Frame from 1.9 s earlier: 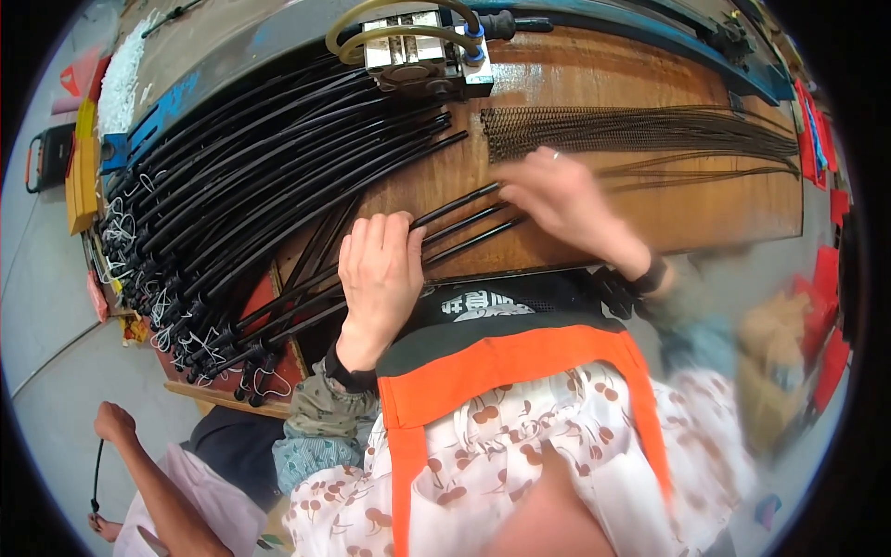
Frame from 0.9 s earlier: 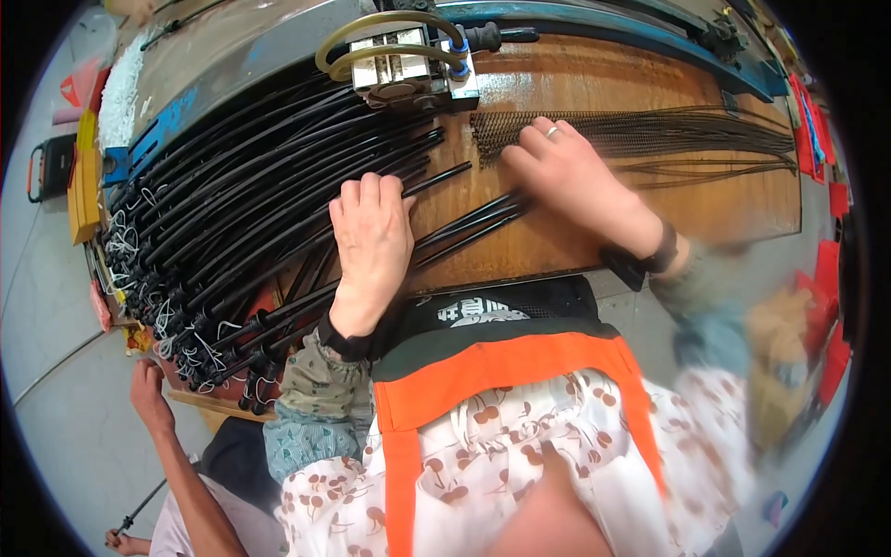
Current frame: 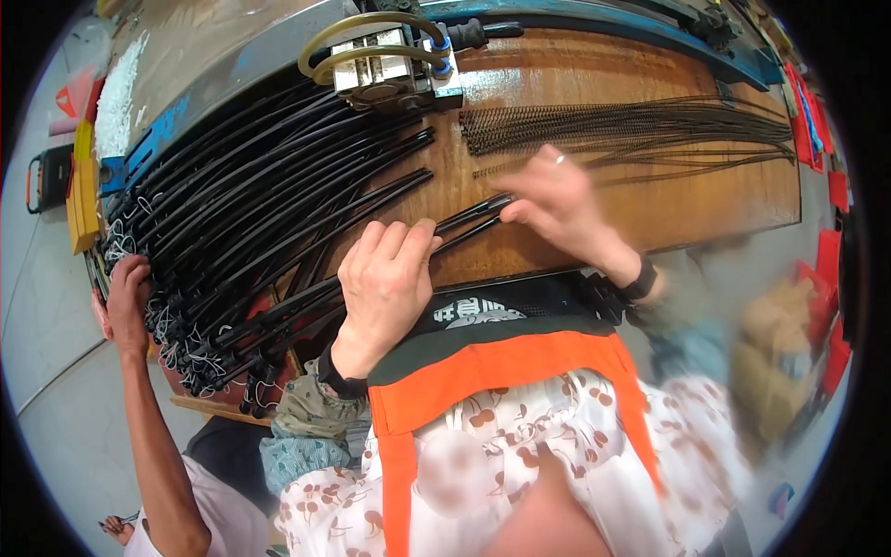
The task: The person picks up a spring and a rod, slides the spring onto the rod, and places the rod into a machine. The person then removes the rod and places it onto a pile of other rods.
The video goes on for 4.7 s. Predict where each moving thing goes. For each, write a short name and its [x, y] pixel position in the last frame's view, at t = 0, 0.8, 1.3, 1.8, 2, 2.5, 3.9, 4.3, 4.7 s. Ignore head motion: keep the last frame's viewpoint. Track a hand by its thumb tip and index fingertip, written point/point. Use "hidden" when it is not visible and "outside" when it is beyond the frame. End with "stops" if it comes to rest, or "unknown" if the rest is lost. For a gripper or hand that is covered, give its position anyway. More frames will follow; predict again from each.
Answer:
bunch of black rods: [376, 267] [369, 276] [368, 271] [365, 272] [346, 272] [331, 275] outside [500, 45] [441, 124]
bunch of long coil springs: [661, 164] [652, 162] [653, 166] [654, 162] [640, 167] [658, 153] [744, 135] [741, 143] [718, 152]
left hand: [432, 242]/[429, 230] [381, 218]/[374, 212] [424, 233]/[421, 225] [425, 262]/[422, 222] [444, 225]/[445, 213] [473, 210]/[468, 199] [551, 2]/[563, 7] [516, 54]/[540, 41] [477, 117]/[491, 102]
right hand: [501, 213]/[502, 188] [521, 173]/[505, 167] [504, 200]/[493, 187] [537, 228]/[513, 180] [545, 201]/[525, 168] [565, 159]/[550, 138] [680, 89]/[686, 48] [670, 88]/[670, 65] [618, 113]/[616, 77]

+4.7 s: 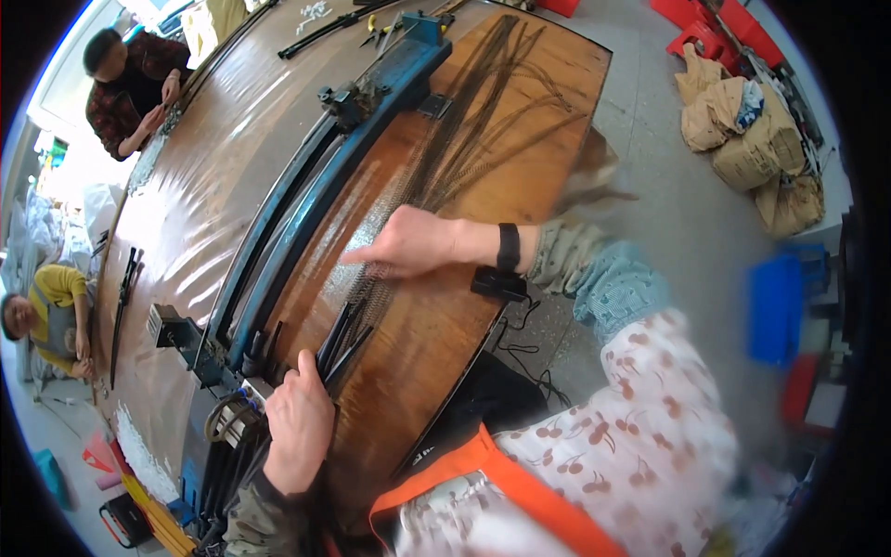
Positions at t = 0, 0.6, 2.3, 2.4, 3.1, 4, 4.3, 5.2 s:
black rod: hidden hidden hidden hidden hidden [323, 439] [274, 421] [186, 507]
bunch of black rods: [290, 411] [303, 405] [308, 426] [306, 432] [325, 457] [344, 465] stops
long coil spring: hidden hidden hidden hidden hidden [426, 294] [392, 297] [120, 324]
bunch of long coil springs: [445, 195] [475, 187] [464, 187] [464, 187] [469, 246] [484, 226] stops
left hand: [307, 381]/[304, 367] [325, 391]/[321, 371] [328, 392]/[325, 372] [326, 394]/[324, 377] [356, 422]/[338, 413] [331, 423]/[313, 409] [274, 445]/[272, 400] [160, 513]/[146, 504]
right hand: [375, 269]/[345, 256] [579, 98]/[578, 98] [492, 206]/[446, 149] [479, 251]/[419, 195] [404, 342]/[395, 328] [389, 359]/[376, 339] [369, 342]/[345, 319] [159, 370]/[161, 368]

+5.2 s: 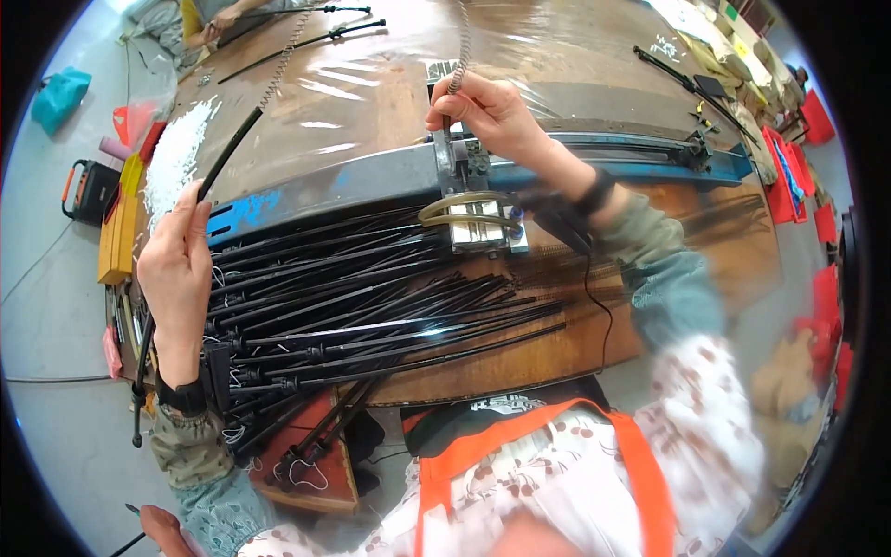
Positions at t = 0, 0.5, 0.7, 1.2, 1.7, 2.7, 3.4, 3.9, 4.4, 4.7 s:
black rod: [178, 234] [188, 235] [223, 216] [286, 183] [308, 178] [309, 135] [322, 110] stops
black rod: hidden hidden hidden hidden hidden hidden hidden [434, 279] [502, 129] [555, 157]
long coil spring: [464, 35] [405, 99] [519, 124] [550, 142] hidden hidden hidden hidden hidden hidden
long coil spring: hidden hidden hidden hidden hidden hidden hidden [615, 278] [665, 192] [686, 215]
left hand: [201, 204]/[196, 178] [220, 201]/[219, 171] [283, 181]/[294, 160] [427, 149]/[411, 152] [414, 153]/[404, 156] [381, 134]/[384, 128] [395, 269]/[412, 250] [441, 296]/[463, 273] [511, 158]/[537, 139] [565, 170]/[586, 158]
right hand: [438, 103]/[430, 104] [472, 123]/[472, 118] [634, 133]/[632, 128] [656, 141]/[656, 137] [634, 181]/[629, 165] [550, 272]/[545, 241] [529, 273]/[527, 268] [542, 272]/[528, 264] [639, 196]/[650, 170] [660, 189]/[670, 169]

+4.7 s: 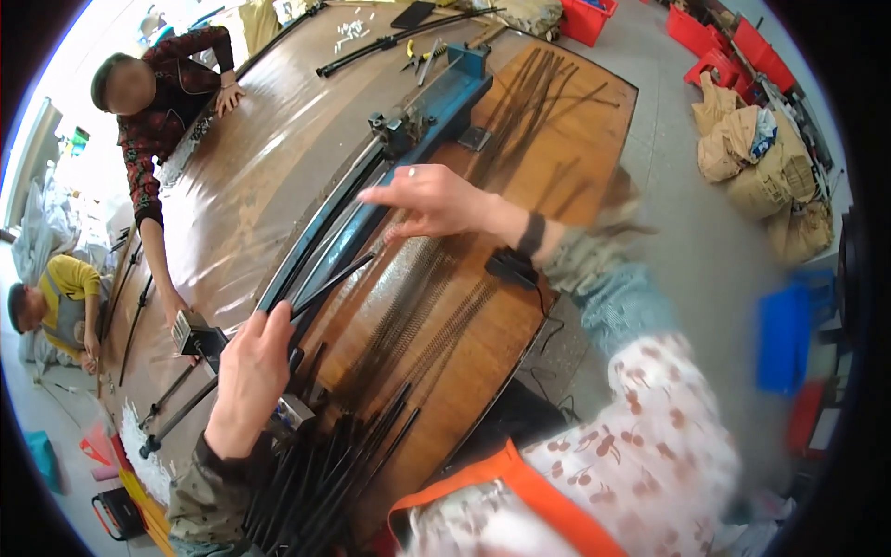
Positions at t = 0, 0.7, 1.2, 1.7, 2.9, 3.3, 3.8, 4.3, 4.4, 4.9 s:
black rod: [258, 338] [202, 378] [129, 439] [174, 470] [210, 419] [213, 427] [219, 412] [192, 402] [167, 372] [167, 372]
long coil spring: [445, 195] [364, 258] [208, 274] [206, 366] [314, 237] hidden hidden hidden hidden hidden
left hand: [279, 330]/[280, 304] [220, 390]/[222, 359] [132, 464]/[124, 456] [169, 489]/[157, 481] [226, 384]/[216, 393] [224, 381]/[222, 385] [224, 382]/[221, 387] [222, 421]/[216, 418] [285, 441]/[276, 439] [322, 461]/[313, 440]
right hand: [396, 207]/[384, 181] [328, 294]/[301, 274] [239, 332]/[237, 325] [222, 359]/[222, 352] [382, 146]/[379, 140] [346, 272]/[321, 269] [325, 338]/[314, 335] [377, 372]/[368, 367] [377, 371]/[372, 369] [350, 401]/[342, 398]

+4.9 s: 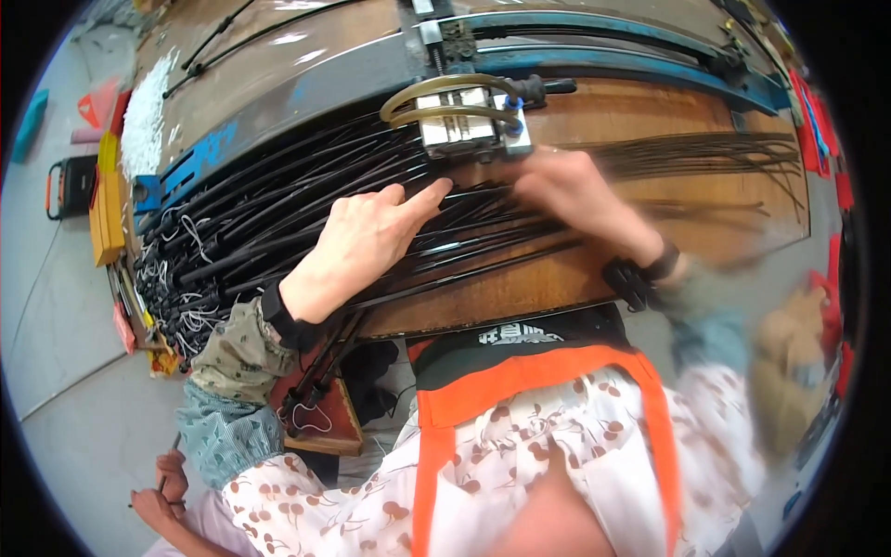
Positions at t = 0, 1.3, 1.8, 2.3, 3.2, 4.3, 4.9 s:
black rod: [369, 237] outside outside [120, 55] [185, 131] [282, 72] [237, 57]
long coil spring: [613, 202] [667, 87] [655, 60] outside [562, 15] hidden hidden
left hand: [425, 214]/[443, 183] outside [330, 59]/[416, 2] [141, 62]/[136, 38] [295, 71]/[302, 55] [372, 50]/[357, 59] [285, 47]/[284, 39]
right hand: [523, 178]/[509, 169] [636, 76]/[649, 38] [602, 70]/[619, 29] [513, 10]/[506, 3] [679, 32]/[675, 27] [586, 105]/[576, 74] [555, 242]/[558, 223]

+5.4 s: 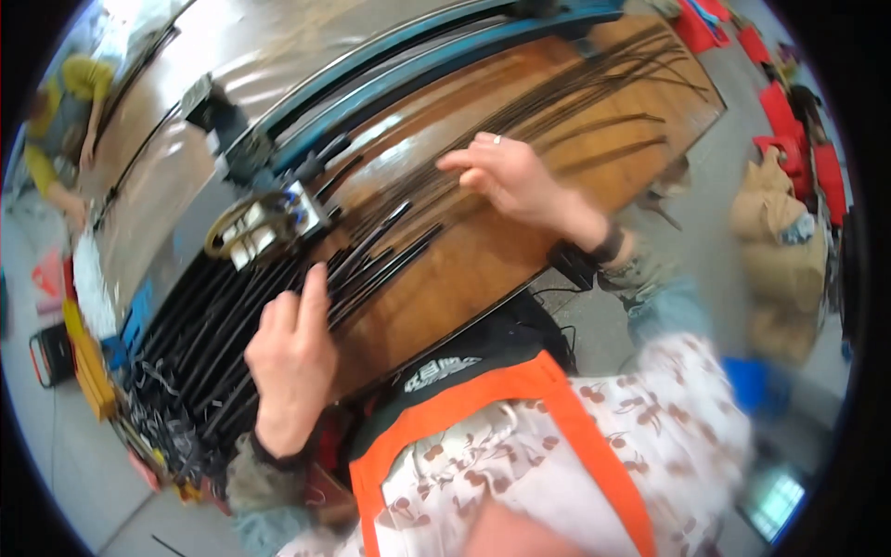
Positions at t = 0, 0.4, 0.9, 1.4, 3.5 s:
black rod: [306, 299] [220, 242] [39, 271] [77, 349] [162, 229]
long coil spring: [522, 153] [517, 125] outside [170, 53] hidden
left hand: [308, 315]/[319, 264] [241, 247]/[262, 203] [41, 280]/[30, 258] [80, 349]/[66, 329] [206, 175]/[199, 183]
right hand: [449, 193]/[446, 177] [455, 155]/[444, 125] [347, 60]/[341, 59] [171, 150]/[172, 145] [361, 145]/[358, 130]

